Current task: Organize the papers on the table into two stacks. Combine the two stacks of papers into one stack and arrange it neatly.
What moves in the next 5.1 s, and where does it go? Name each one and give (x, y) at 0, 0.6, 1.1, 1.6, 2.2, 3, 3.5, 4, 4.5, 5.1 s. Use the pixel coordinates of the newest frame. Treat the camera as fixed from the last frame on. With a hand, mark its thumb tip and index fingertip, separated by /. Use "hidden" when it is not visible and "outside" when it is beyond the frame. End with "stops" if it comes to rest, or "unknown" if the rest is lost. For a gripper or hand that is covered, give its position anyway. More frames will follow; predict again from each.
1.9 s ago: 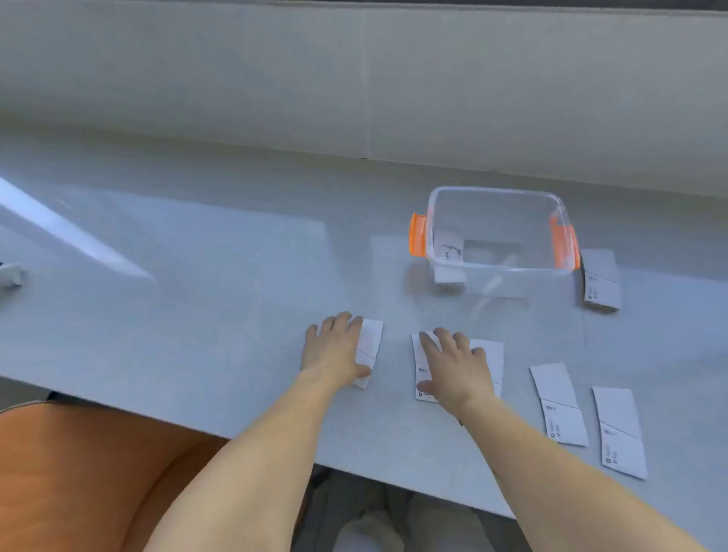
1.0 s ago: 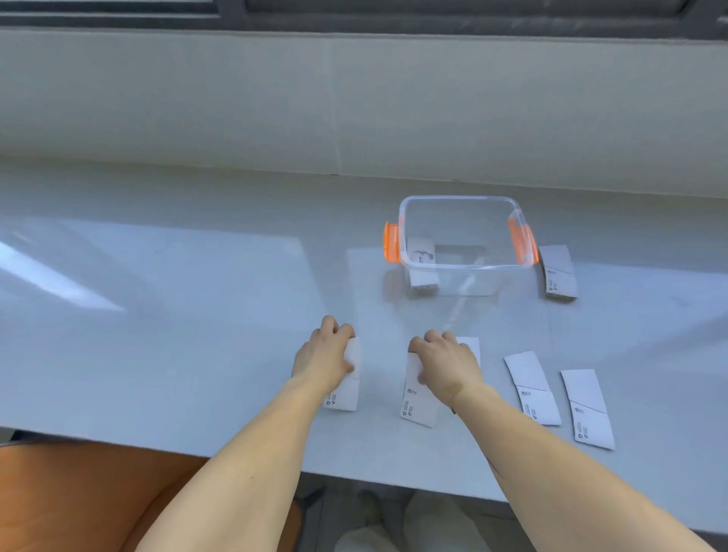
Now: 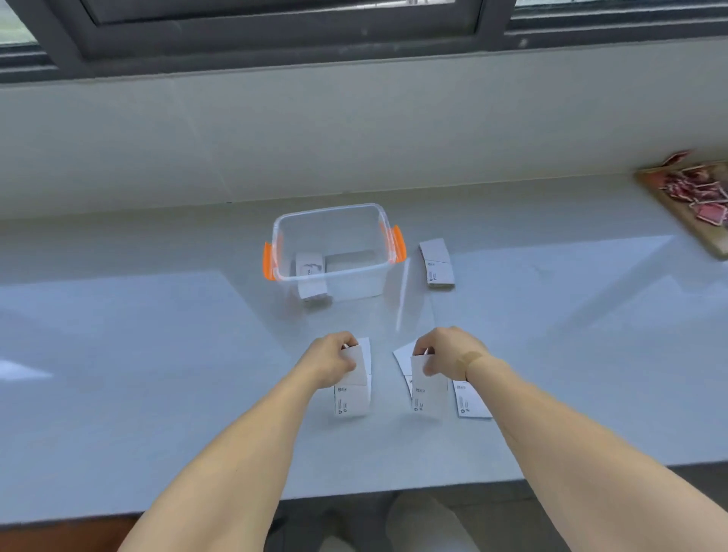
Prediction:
white paper card stack: (351, 382) (351, 379) (350, 378) (362, 394) (398, 385) (410, 384) (424, 382) (428, 359) (394, 378) (387, 391)
white paper card: (429, 385) (426, 382) (424, 386) (444, 410) (472, 391) (474, 391) (454, 380) hidden hidden hidden
left hand: (345, 361)/(356, 356) (346, 352)/(349, 335) (341, 351)/(342, 339) (355, 372)/(361, 361) (392, 361)/(399, 353) (406, 368)/(412, 358) (418, 366)/(426, 337) (409, 350)/(409, 338) (375, 387)/(374, 368) (370, 404)/(374, 385)
right hand: (433, 366)/(415, 356) (430, 358)/(406, 339) (430, 366)/(418, 345) (452, 401)/(443, 379) (479, 379)/(458, 341) (474, 377)/(468, 349) (448, 379)/(438, 348) (420, 363)/(424, 329) (415, 387)/(411, 373) (410, 402)/(415, 396)

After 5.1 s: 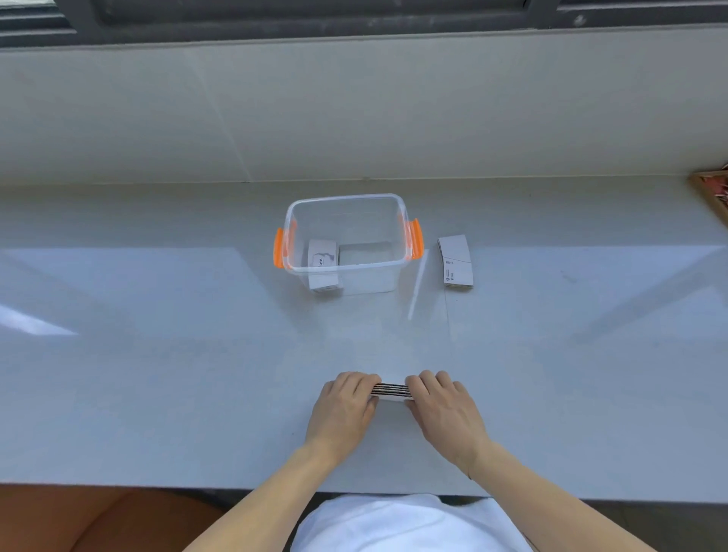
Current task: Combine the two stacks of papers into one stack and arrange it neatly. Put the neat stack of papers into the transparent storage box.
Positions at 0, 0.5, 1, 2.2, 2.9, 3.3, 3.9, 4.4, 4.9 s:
white paper card stack: (391, 392) (401, 393) (396, 391) (394, 396) (389, 402) (399, 384) (470, 307) (460, 259) (455, 257)
left hand: (373, 404)/(378, 385) (376, 434)/(386, 378) (342, 407)/(312, 355) (377, 403)/(381, 387) (363, 402)/(371, 388) (375, 382)/(378, 374) (462, 313)/(457, 306) (447, 266)/(449, 258) (447, 259)/(449, 263)
right hand: (414, 406)/(420, 400) (407, 404)/(407, 391) (412, 403)/(411, 386) (411, 401)/(409, 388) (406, 413)/(408, 399) (414, 389)/(422, 383) (474, 311)/(478, 309) (473, 259)/(476, 256) (467, 258)/(474, 253)

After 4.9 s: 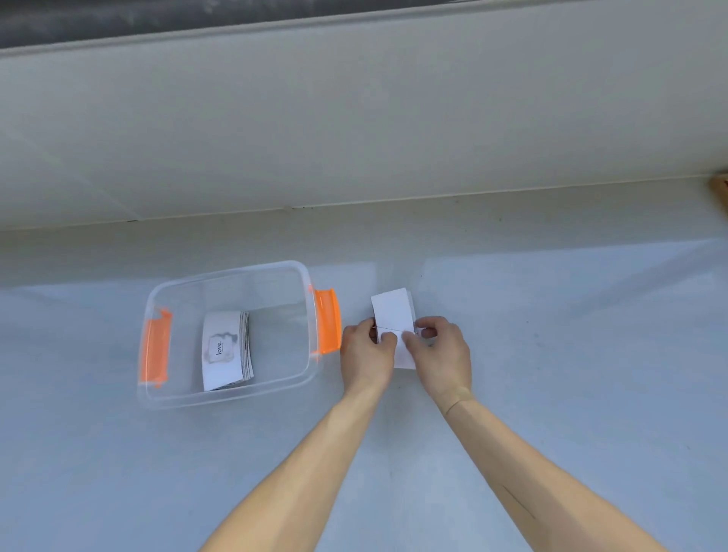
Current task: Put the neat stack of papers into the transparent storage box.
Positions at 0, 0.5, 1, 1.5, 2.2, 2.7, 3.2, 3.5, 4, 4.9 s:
white paper card stack: (395, 329) (394, 332) (394, 426) outside (249, 545) (243, 544) (243, 550) (251, 542) (257, 545) (281, 544)
left hand: (384, 334)/(388, 337) (384, 340)/(393, 337) (380, 450)/(377, 429) outside/(253, 522) outside/(232, 513) outside/(184, 518) outside/(209, 505) outside/(210, 499) outside/(249, 513) outside/(249, 506)
right hand: (410, 333)/(421, 320) (396, 338)/(405, 334) (393, 454)/(401, 420) outside/(272, 531) outside/(260, 531) outside/(260, 533) outside/(267, 532) outside/(264, 528) outside/(264, 527) outside/(321, 520)

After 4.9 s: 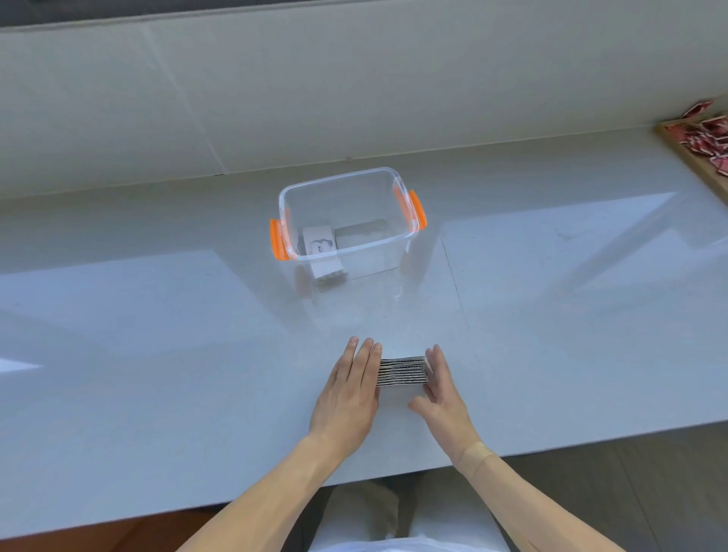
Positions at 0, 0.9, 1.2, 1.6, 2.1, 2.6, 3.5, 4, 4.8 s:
white paper card stack: (399, 371) (384, 373) (385, 371) (382, 377) (384, 367) (381, 278) (364, 168) (377, 218) (378, 240)
left hand: (372, 389)/(369, 348) (371, 398)/(352, 338) (368, 388)/(366, 348) (367, 389)/(365, 362) (360, 377)/(355, 349) (376, 289)/(363, 274) (361, 172)/(351, 172) (374, 217)/(366, 218) (368, 239)/(367, 245)
right hand: (414, 406)/(427, 351) (400, 381)/(400, 356) (398, 380)/(399, 356) (397, 386)/(397, 364) (397, 377)/(399, 352) (386, 294)/(391, 285) (379, 160)/(385, 171) (404, 190)/(401, 172) (405, 188)/(399, 174)

